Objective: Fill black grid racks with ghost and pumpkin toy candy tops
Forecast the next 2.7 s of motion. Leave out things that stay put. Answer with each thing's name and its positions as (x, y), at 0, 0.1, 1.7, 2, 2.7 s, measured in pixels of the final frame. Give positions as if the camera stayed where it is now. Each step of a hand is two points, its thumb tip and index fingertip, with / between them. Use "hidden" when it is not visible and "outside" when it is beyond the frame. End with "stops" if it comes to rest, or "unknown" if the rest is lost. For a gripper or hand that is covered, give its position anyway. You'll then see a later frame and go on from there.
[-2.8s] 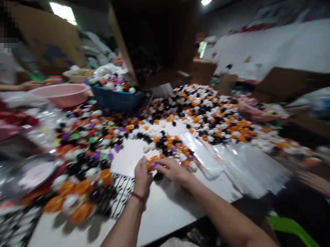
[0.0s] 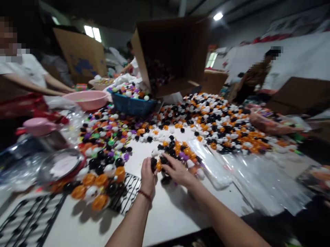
candy top with green stick: hidden hidden hidden (140, 141) (147, 148)
right hand: (162, 166)/(158, 156) (163, 167)/(159, 156) (127, 152)/(126, 148) (145, 144)/(142, 141) (144, 151)/(142, 150)

